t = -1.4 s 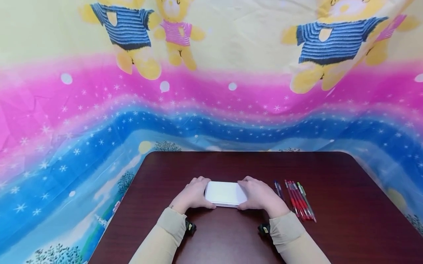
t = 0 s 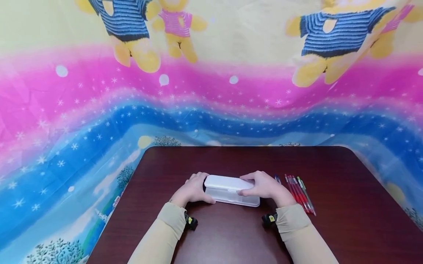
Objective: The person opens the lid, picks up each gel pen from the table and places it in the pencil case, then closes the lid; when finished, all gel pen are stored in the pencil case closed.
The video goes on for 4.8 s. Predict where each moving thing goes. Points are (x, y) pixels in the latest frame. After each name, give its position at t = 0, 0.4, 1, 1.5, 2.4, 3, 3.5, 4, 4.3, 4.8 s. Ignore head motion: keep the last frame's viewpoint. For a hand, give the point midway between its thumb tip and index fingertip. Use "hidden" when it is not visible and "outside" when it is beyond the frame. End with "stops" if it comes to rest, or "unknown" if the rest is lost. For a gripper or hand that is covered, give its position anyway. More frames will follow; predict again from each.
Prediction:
white pencil case: (231, 191) (232, 188) (233, 182) stops
green gel pen: (306, 195) (306, 195) (306, 195) (306, 195) (306, 195) (306, 195) (311, 195) (269, 177) (237, 185) (233, 187)
right hand: (241, 187) (249, 174) (254, 162) (254, 161) (298, 171) (308, 184) (309, 183) (261, 174) (228, 183) (224, 186)

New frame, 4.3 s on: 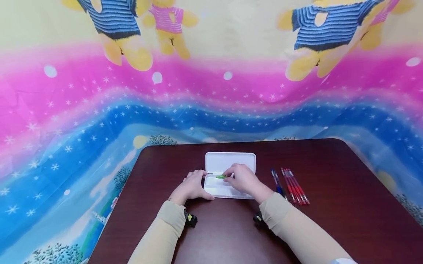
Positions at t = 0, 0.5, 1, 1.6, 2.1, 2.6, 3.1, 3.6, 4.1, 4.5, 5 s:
red gel pen: (299, 186) (299, 186) (299, 186) (299, 186) (298, 186) (303, 180) (267, 168) (231, 179) (230, 184) stops
right hand: (226, 179) (222, 182) (256, 169) (304, 189) (304, 191) (308, 185) (274, 174) (240, 182) (237, 185) (247, 182) (295, 180)

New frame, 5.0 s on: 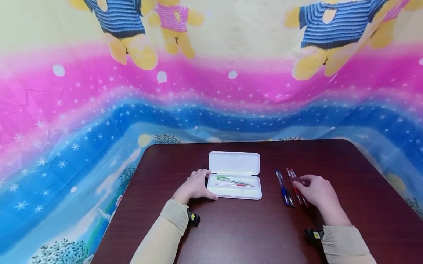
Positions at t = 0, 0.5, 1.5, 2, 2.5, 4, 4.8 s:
red gel pen: (300, 183) (302, 186) (303, 186) (281, 172) (241, 177) (234, 183) (234, 183)
right hand: (300, 181) (308, 192) (310, 192) (287, 178) (249, 180) (296, 179) (306, 192)

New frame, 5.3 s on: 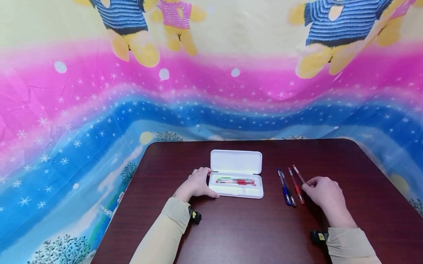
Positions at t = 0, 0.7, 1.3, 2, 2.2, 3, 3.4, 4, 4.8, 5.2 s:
red gel pen: (304, 183) (254, 172) (237, 180) (237, 180) (237, 180) (237, 180) (237, 180) (237, 180) hidden hidden
red gel pen: (296, 186) (296, 186) (296, 186) (296, 186) (296, 186) (297, 185) (296, 186) (294, 176) (240, 175) (237, 180)
right hand: (310, 186) (262, 176) (243, 180) (246, 177) (256, 170) (305, 186) (301, 190) (299, 181) (248, 179) (243, 181)

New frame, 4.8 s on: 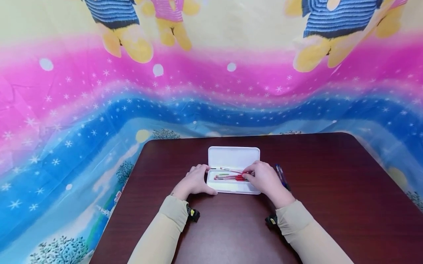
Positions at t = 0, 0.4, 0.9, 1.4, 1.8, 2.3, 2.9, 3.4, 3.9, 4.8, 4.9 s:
black gel pen: (285, 180) (285, 180) (285, 180) (285, 180) (285, 180) (287, 184) (287, 183) (287, 176) (247, 169) (235, 173) (235, 174)
right hand: (246, 176) (241, 178) (244, 176) (284, 174) (292, 185) (292, 187) (293, 187) (291, 181) (255, 174) (244, 174) (248, 172)

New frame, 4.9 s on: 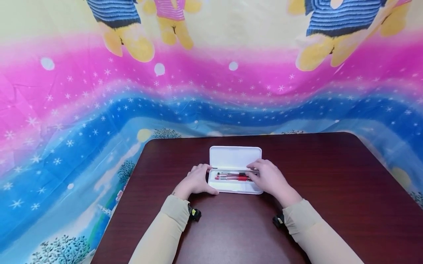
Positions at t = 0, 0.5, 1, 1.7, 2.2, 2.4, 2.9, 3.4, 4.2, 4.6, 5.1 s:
blue gel pen: (283, 183) (283, 183) (279, 182) (278, 174) (277, 168) (257, 167) (237, 173) stops
right hand: (250, 172) (278, 179) (282, 186) (282, 177) (282, 171) (264, 170) (241, 175) (241, 175) (256, 147) (254, 150) (246, 168)

